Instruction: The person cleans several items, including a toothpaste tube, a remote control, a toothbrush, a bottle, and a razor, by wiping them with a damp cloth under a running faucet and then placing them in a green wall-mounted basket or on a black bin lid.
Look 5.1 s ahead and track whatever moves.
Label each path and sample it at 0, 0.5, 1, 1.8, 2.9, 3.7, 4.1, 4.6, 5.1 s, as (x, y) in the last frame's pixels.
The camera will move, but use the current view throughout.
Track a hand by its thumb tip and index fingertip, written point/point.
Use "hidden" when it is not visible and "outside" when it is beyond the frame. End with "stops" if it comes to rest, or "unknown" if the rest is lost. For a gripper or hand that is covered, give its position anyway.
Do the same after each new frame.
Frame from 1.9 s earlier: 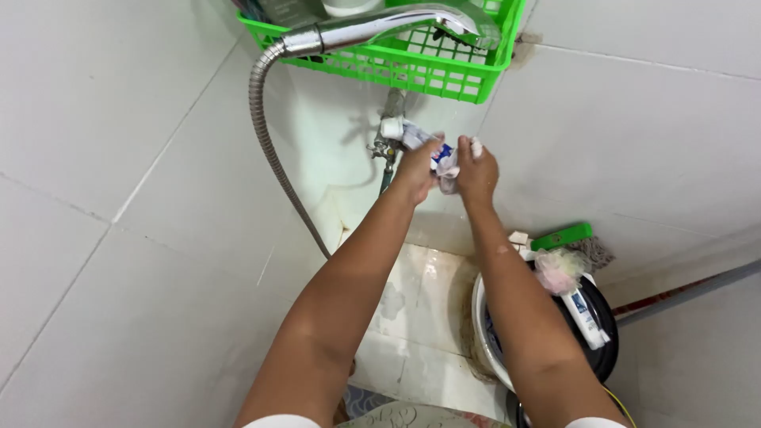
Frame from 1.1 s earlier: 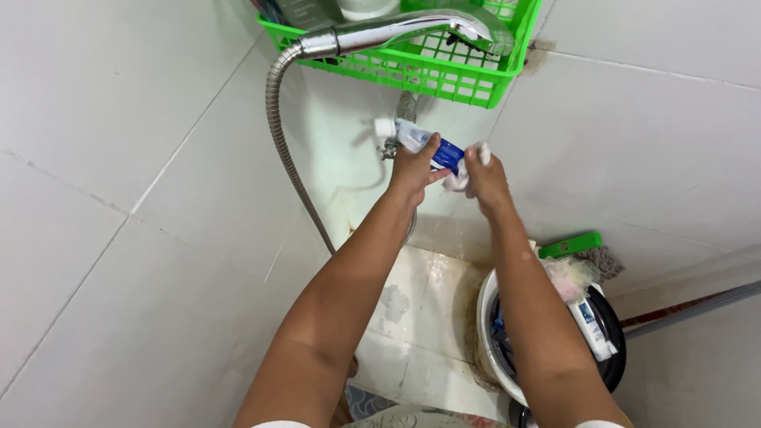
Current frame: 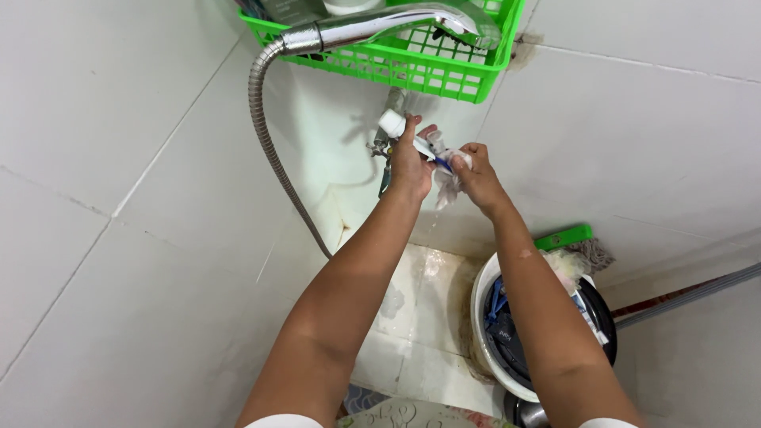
blue and white toothpaste tube: (422, 145) (412, 146) (444, 174) (426, 225) (402, 231) (436, 261) (419, 256) (429, 280) (438, 277)
small white cloth: (449, 174) (460, 171) (451, 157) (427, 141) (378, 163) (440, 227) (448, 231) (454, 257) (460, 282)
left hand: (409, 118)/(418, 119) (416, 129)/(411, 122) (443, 140)/(433, 135) (418, 201)/(422, 205) (393, 210)/(400, 216) (435, 235)/(437, 230) (414, 234)/(418, 236) (426, 254)/(428, 259) (440, 256)/(436, 266)
right hand: (455, 157)/(462, 150) (473, 141)/(462, 150) (443, 130)/(436, 129) (430, 95)/(434, 122) (388, 136)/(380, 143) (449, 200)/(427, 212) (439, 208)/(433, 205) (481, 303)/(478, 325) (451, 284)/(454, 274)

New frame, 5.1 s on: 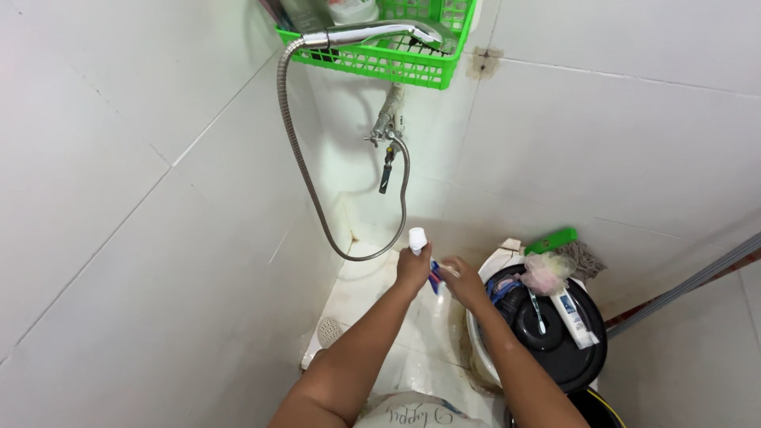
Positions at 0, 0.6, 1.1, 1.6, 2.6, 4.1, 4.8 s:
blue and white toothpaste tube: (429, 264) (406, 171) outside outside hidden hidden hidden
small white cloth: (451, 271) (426, 193) outside outside hidden hidden (499, 360)
left hand: (431, 243)/(428, 255) (405, 176)/(395, 166) (384, 216)/(385, 216) (379, 222)/(379, 221) (401, 236)/(400, 231) (402, 328)/(401, 324) (392, 323)/(390, 320)
right hand: (442, 272)/(445, 265) (413, 199)/(422, 171) outside outside (429, 63)/(435, 60) (473, 344)/(483, 349) (491, 352)/(497, 357)

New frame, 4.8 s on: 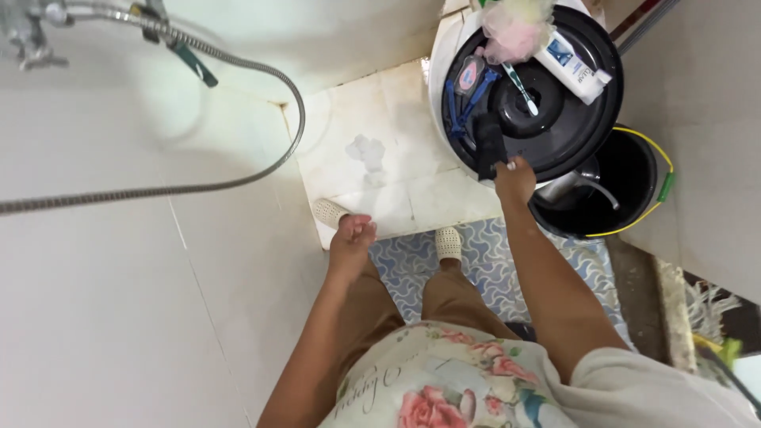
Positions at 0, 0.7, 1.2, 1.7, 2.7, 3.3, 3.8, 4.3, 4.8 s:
small white cloth: (510, 166) (437, 222) (359, 205) (202, 62) hidden outside outside outside outside
black squeeze tube: (489, 145) (358, 268) (274, 288) (240, 271) (222, 197) (189, 176) (178, 18) (130, 62) (156, 65)
metal cross-shaped faucet handle: (40, 59) (40, 59) (40, 59) (40, 59) (62, 60) (60, 75) stops
left hand: (373, 227)/(370, 220) (368, 211)/(349, 198) (302, 219)/(295, 208) (252, 194)/(279, 188) (226, 132)/(257, 128) (217, 85)/(228, 72) outside outside outside
right hand: (498, 163)/(507, 164) (413, 228)/(417, 217) (351, 202)/(346, 196) (176, 72)/(170, 12) (116, 46)/outside outside outside outside outside

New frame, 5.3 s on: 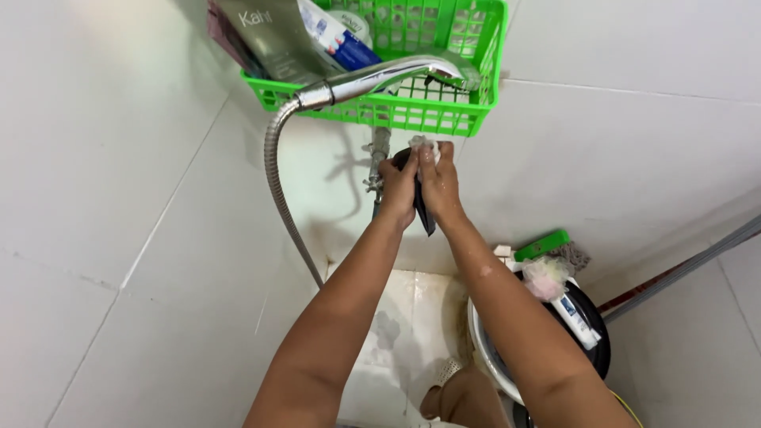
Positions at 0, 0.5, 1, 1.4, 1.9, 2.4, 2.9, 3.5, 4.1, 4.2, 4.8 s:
small white cloth: (424, 147) (426, 155) (431, 152) (433, 154) (433, 182) (429, 175) (441, 178) (443, 182) (440, 181) (437, 186) (459, 196)
black squeeze tube: (420, 194) (428, 210) (429, 209) (427, 195) (424, 189) (414, 163) (425, 180) (437, 204) (432, 195) (427, 194) (430, 174)
left hand: (414, 150)/(405, 156) (414, 163)/(412, 157) (412, 152)/(414, 166) (419, 153)/(418, 170) (427, 149)/(413, 154) (420, 141)/(407, 141) (417, 144)/(406, 142) (436, 153)/(432, 156) (427, 157)/(430, 168) (432, 158)/(427, 164) (422, 150)/(417, 149)
right hand: (426, 147)/(432, 143) (429, 145)/(420, 154) (433, 147)/(427, 151) (439, 144)/(426, 157) (439, 161)/(426, 173) (428, 188)/(432, 170) (437, 161)/(438, 168) (444, 144)/(428, 156) (447, 156)/(441, 165) (442, 147)/(435, 169) (478, 162)/(459, 166)

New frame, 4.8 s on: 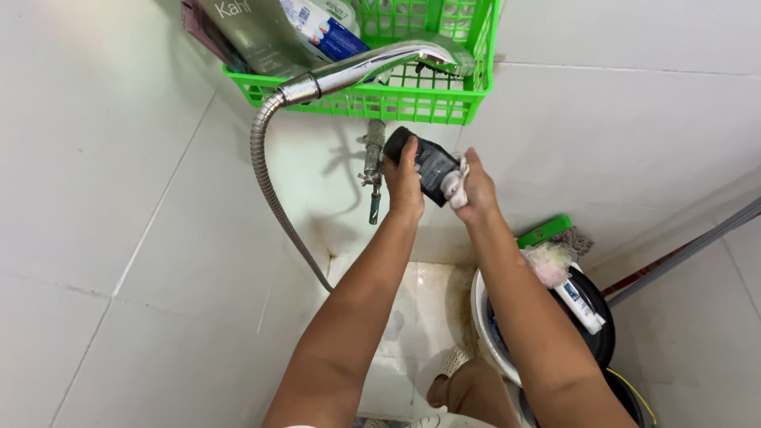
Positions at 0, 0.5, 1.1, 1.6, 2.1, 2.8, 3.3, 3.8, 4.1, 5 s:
small white cloth: (455, 184) (443, 202) (380, 199) (372, 206) (392, 249) (488, 361) (491, 367) (494, 373) (496, 378) (522, 74)
black squeeze tube: (424, 163) (405, 159) (350, 236) (351, 243) (372, 255) (473, 355) outside (507, 412) (479, 336) (459, 35)
left hand: (415, 138)/(409, 138) (417, 152)/(388, 139) (350, 223)/(328, 219) (342, 229)/(340, 230) (369, 240)/(377, 236) (490, 340)/(474, 325) outside (530, 394)/(518, 391) (472, 313)/(453, 312) (372, 294)/(370, 285)
right hand: (473, 148)/(454, 153) (433, 170)/(420, 175) (376, 163)/(370, 178) (384, 169)/(360, 186) (387, 226)/(390, 233) (481, 348)/(480, 338) (543, 423)/outside (543, 399)/(536, 415) (483, 384)/(497, 348) (489, 45)/(485, 42)

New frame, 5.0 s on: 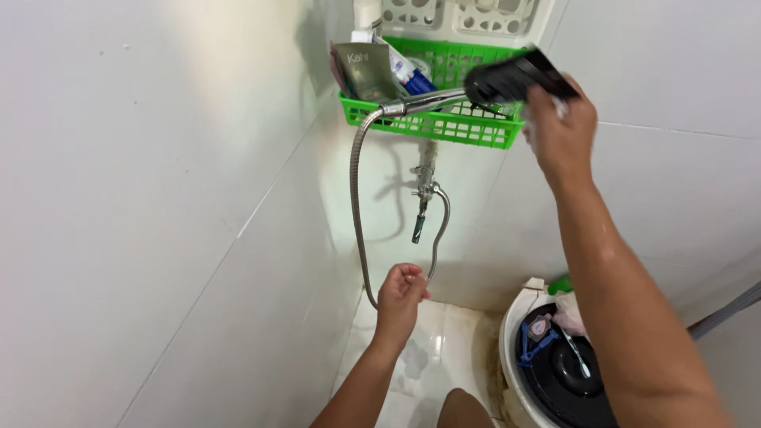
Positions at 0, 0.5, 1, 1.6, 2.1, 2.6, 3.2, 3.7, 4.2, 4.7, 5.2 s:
small white cloth: (556, 109) (453, 40) (498, 232) (537, 401) (541, 404) (543, 393) (546, 380) (548, 361) (497, 334) (461, 314) (418, 202)
black squeeze tube: (517, 78) (434, 48) (457, 81) hidden hidden hidden hidden hidden hidden hidden hidden
green and white toothbrush: (575, 353) (575, 353) (575, 353) (575, 353) (575, 353) (575, 353) (561, 344) (544, 351) (496, 337) (432, 315) (419, 300)
left hand: (423, 278)/(421, 273) (429, 285)/(426, 283) (440, 293)/(439, 289) (476, 342)/(472, 338) (465, 358)/(461, 354) (439, 367)/(434, 366) (456, 369)/(449, 365) (518, 362)/(521, 344) (478, 309)/(480, 306) (427, 296)/(434, 294) (405, 254)/(420, 260)
right hand: (535, 89)/(532, 89) (444, 46)/(460, 21) (513, 78)/(520, 86) (525, 391)/(524, 391) (536, 403)/(556, 386) (533, 381)/(531, 369) (545, 378)/(544, 372) (544, 355)/(541, 346) (491, 325)/(488, 315) (454, 312)/(454, 297) (415, 189)/(426, 191)

